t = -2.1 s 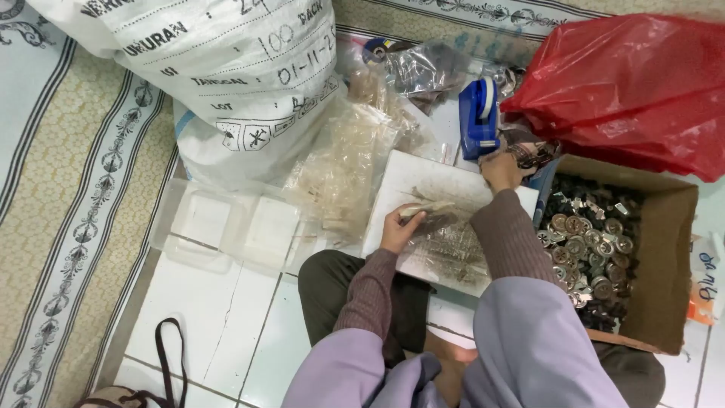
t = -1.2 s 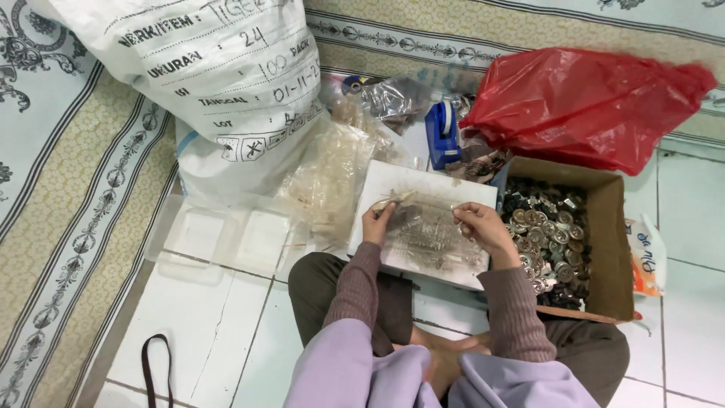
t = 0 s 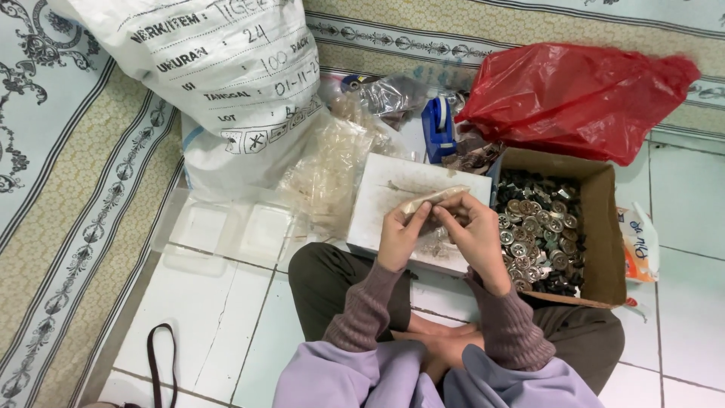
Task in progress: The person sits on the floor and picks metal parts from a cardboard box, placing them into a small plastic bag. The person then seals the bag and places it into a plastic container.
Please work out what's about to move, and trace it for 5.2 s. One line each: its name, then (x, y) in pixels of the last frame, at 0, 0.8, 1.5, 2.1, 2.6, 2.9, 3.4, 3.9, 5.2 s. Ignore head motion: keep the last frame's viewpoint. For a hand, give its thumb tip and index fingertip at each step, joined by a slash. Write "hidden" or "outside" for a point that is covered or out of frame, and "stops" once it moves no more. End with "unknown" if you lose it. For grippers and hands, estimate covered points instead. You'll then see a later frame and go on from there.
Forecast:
small clear plastic bag of metal parts: (433, 211) (440, 214) (439, 218) (423, 211) (372, 211) (320, 218) (259, 236) (261, 230) (278, 228)
left hand: (436, 202)/(443, 203) (430, 208)/(436, 210) (446, 218)/(434, 207) (407, 205)/(407, 191) (362, 206)/(363, 199) (317, 222)/(314, 214) (260, 239)/(257, 236) (251, 238)/(251, 237) (269, 243)/(272, 238)
right hand: (438, 210)/(437, 205) (434, 224)/(475, 169) (470, 189)/(454, 186) (448, 194)/(438, 191) (392, 192)/(379, 195) (330, 202)/(323, 204) (261, 228)/(255, 227) (278, 233)/(275, 225) (282, 230)/(280, 219)

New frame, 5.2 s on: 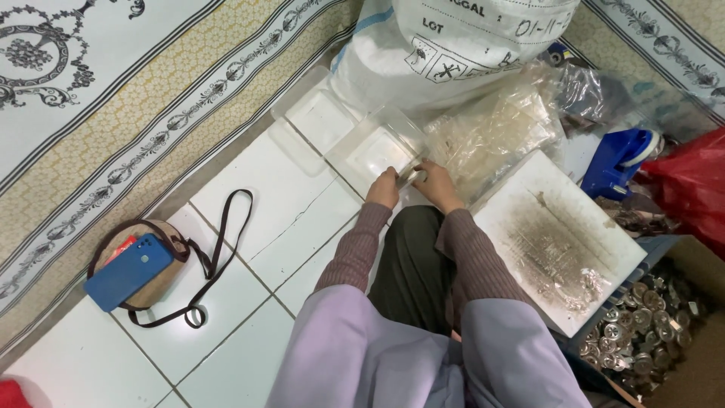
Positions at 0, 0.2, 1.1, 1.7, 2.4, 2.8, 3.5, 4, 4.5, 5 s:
round silver metal part: hidden hidden hidden hidden hidden hidden hidden (603, 323) (622, 325) (620, 327)
left hand: (392, 185)/(395, 180) (392, 189)/(395, 182) (402, 194)/(395, 184) (438, 178)/(424, 146) (599, 268)/(610, 231) (646, 352)/(668, 330) (597, 342)/(613, 319) (603, 332)/(610, 324) (632, 330)/(636, 322) (646, 334)/(640, 328)
right hand: (414, 180)/(416, 167) (413, 180)/(415, 161) (415, 181)/(409, 168) (449, 170)/(464, 144) (655, 284)/(694, 266) (680, 348)/(717, 344) (616, 342)/(643, 340) (628, 341)/(631, 336) (666, 349)/(677, 336) (657, 344)/(655, 340)

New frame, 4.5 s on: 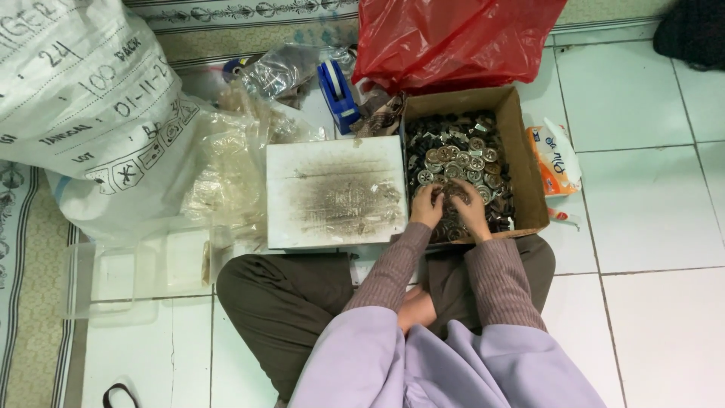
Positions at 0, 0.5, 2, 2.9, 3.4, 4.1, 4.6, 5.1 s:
round silver metal part: (446, 192) (444, 195) (365, 193) (361, 183) stops
left hand: (442, 194)/(440, 186) (443, 191)/(440, 189) (365, 203)/(364, 188) (429, 211)/(432, 185) (431, 206)/(436, 192) (440, 192)/(439, 185) (439, 187)/(438, 183) (436, 193)/(439, 185)
right hand: (452, 192)/(452, 176) (448, 193)/(449, 190) (362, 201)/(360, 182) (431, 205)/(432, 182) (437, 206)/(442, 188) (446, 182)/(448, 182) (448, 184)/(450, 183) (440, 191)/(440, 183)

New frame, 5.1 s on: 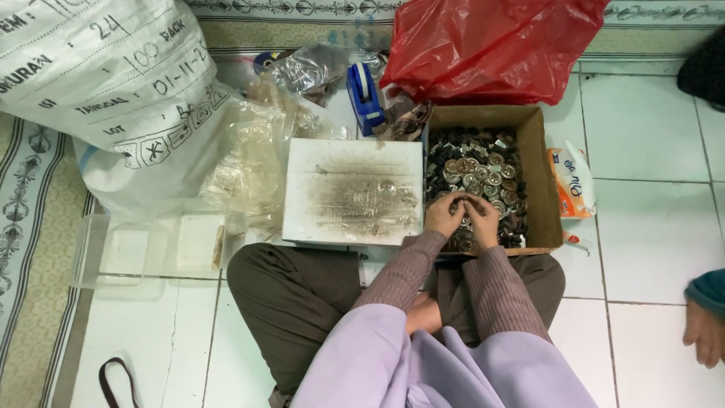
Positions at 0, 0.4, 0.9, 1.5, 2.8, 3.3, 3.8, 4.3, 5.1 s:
round silver metal part: (463, 201) (413, 196) (378, 188) (380, 186) (373, 185) stops
round silver metal part: hidden hidden hidden hidden (451, 205) (458, 200) (460, 199) (433, 184) (363, 189)
left hand: (462, 202)/(465, 194) (409, 201)/(411, 194) (377, 199)/(380, 187) (376, 203)/(378, 187) (438, 220)/(443, 207) (452, 199)/(451, 188) (456, 202)/(457, 191) (424, 187)/(422, 185) (361, 193)/(352, 183)
right hand: (465, 201)/(466, 193) (436, 204)/(434, 194) (370, 210)/(380, 191) (376, 209)/(387, 188) (455, 215)/(458, 206) (456, 200)/(461, 191) (466, 200)/(467, 194) (438, 188)/(443, 178) (371, 206)/(371, 186)

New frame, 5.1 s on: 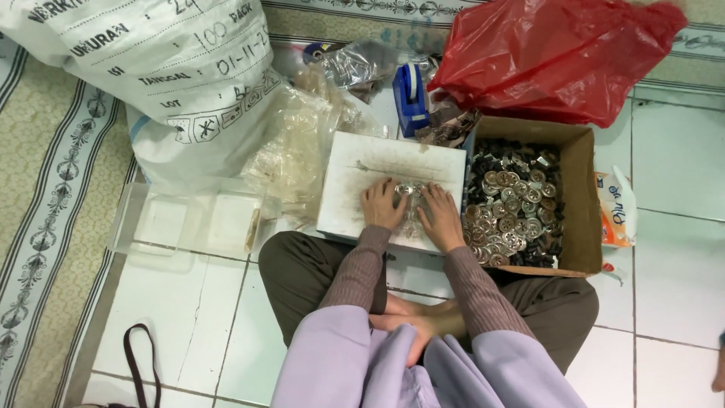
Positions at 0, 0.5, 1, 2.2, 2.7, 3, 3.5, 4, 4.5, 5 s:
round silver metal part: hidden hidden hidden (493, 216) (503, 215) (504, 219) (462, 200) (428, 199) (416, 201) (420, 200)
left hand: (407, 194)/(398, 182) (410, 203)/(410, 190) (407, 202)/(409, 189) (478, 229)/(484, 218) (484, 223)/(488, 208) (508, 218)/(508, 213) (461, 204)/(457, 193) (413, 206)/(415, 193) (412, 210)/(416, 195) (402, 197)/(386, 175)
right hand: (417, 208)/(419, 188) (416, 210)/(418, 192) (442, 200)/(449, 185) (495, 231)/(504, 215) (512, 217)/(511, 211) (508, 219)/(501, 212) (469, 205)/(471, 196) (427, 200)/(429, 193) (419, 211)/(418, 200) (467, 202)/(472, 189)

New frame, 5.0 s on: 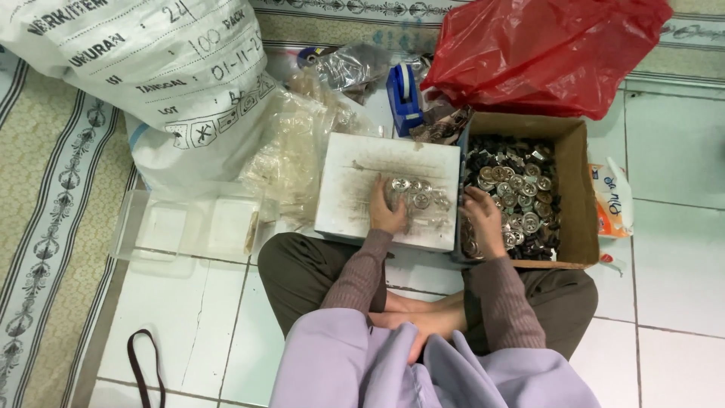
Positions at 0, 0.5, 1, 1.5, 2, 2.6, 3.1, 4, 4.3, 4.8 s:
round silver metal part: hidden hidden (479, 212) (489, 213) (467, 203) (405, 197) stops
left hand: (403, 198)/(386, 176) (498, 228)/(498, 198) (472, 231)/(477, 219) (482, 224)/(487, 210) (465, 207)/(461, 202) (400, 208)/(394, 188) (403, 210)/(403, 191) (386, 196)/(374, 176) (458, 212)/(451, 190) (475, 242)/(480, 220)
right hand: (468, 200)/(472, 187) (494, 220)/(503, 210) (488, 226)/(490, 216) (490, 219)/(490, 212) (473, 207)/(473, 206) (407, 195)/(410, 192) (426, 199)/(423, 190) (450, 197)/(453, 183) (503, 202)/(504, 195) (484, 237)/(495, 216)

